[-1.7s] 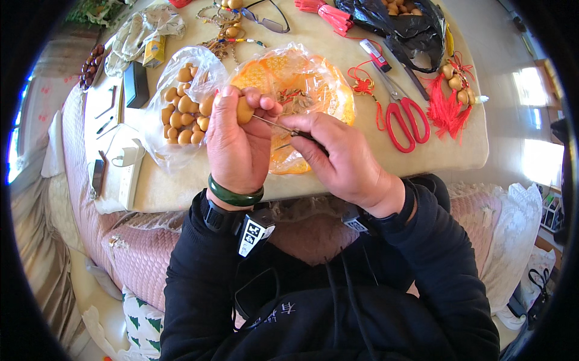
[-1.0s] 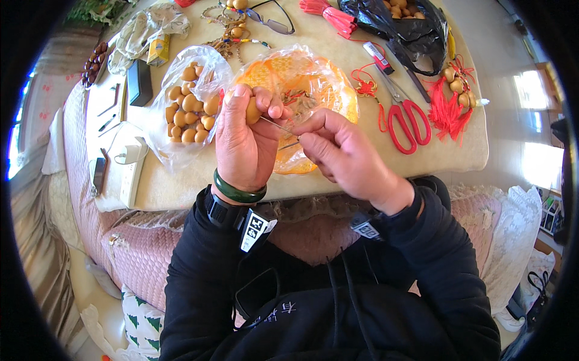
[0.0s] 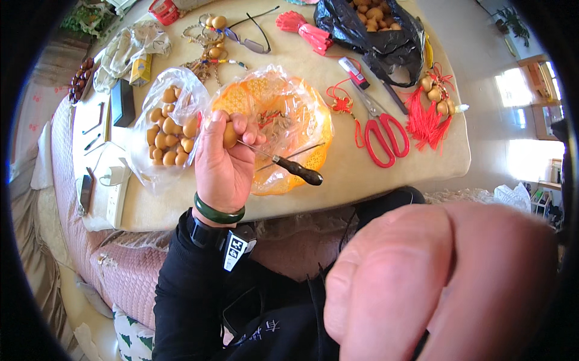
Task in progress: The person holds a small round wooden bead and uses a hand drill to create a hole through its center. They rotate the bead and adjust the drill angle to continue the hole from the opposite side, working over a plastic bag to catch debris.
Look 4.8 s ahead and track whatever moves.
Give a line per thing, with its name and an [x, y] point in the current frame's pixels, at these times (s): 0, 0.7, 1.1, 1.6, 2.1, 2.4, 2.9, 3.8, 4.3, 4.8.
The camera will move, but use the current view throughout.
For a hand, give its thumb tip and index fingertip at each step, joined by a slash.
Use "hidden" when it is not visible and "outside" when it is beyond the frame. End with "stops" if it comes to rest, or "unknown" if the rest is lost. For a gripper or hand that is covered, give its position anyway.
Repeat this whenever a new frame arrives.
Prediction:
small tan gourd-shaped wooden bead: [229, 134] [235, 138] [237, 138] [237, 138] stops
left hand: [217, 118]/[226, 126] [221, 120]/[233, 124] [223, 118]/[234, 124] [222, 116]/[235, 121] [223, 118]/[238, 124] [225, 118]/[236, 123] [225, 118]/[237, 123] [231, 117]/[242, 120] stops
right hand: [447, 356]/[457, 354] [421, 341]/[433, 340] [424, 349]/[435, 349] [418, 350]/[432, 350] [417, 349]/[432, 352] [409, 351]/[427, 353] [410, 351]/[429, 353] outside outside outside

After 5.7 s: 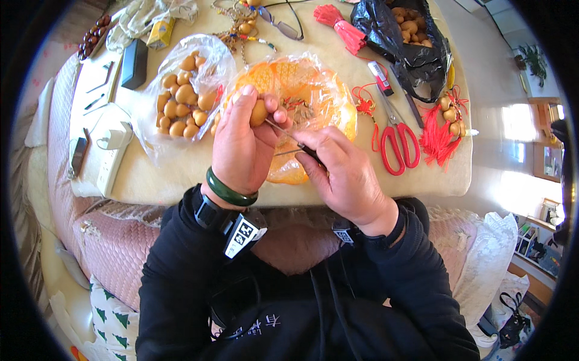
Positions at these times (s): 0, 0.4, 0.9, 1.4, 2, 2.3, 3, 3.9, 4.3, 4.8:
awl-style hand drill with dark handle: [306, 149] [293, 143] [293, 149] [283, 139] [297, 150] [286, 141] [293, 151] [294, 149] [288, 150] [298, 153]
left hand: [247, 90]/[258, 95] [251, 94]/[262, 101] [244, 95]/[253, 101] [238, 90]/[249, 100] [241, 92]/[252, 104] [236, 93]/[247, 101] [242, 93]/[253, 103] [247, 91]/[255, 100] [241, 92]/[250, 103] [240, 91]/[248, 100]
right hand: [305, 158]/[303, 136] [296, 158]/[294, 146] [296, 157]/[295, 147] [292, 155]/[291, 140] [294, 158]/[291, 145] [292, 155]/[288, 139] [303, 155]/[291, 148] [295, 156]/[291, 146] [289, 160]/[285, 146] [295, 159]/[287, 142]

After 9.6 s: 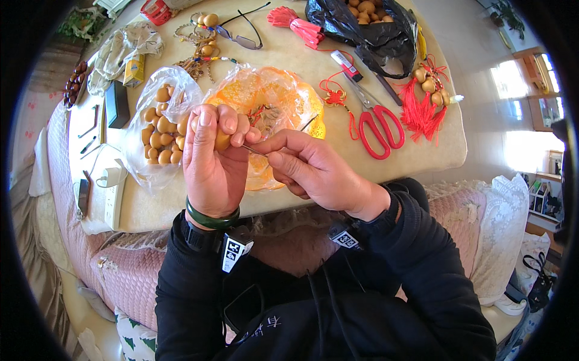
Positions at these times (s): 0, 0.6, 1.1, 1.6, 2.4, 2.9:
awl-style hand drill with dark handle: [266, 156] [284, 162] [282, 162] [262, 153] [266, 150] [275, 152]
right hand: [271, 160]/[259, 155] [316, 103]/[317, 87] [306, 125]/[307, 107] [269, 166]/[261, 145] [266, 159]/[262, 148] [268, 160]/[264, 152]

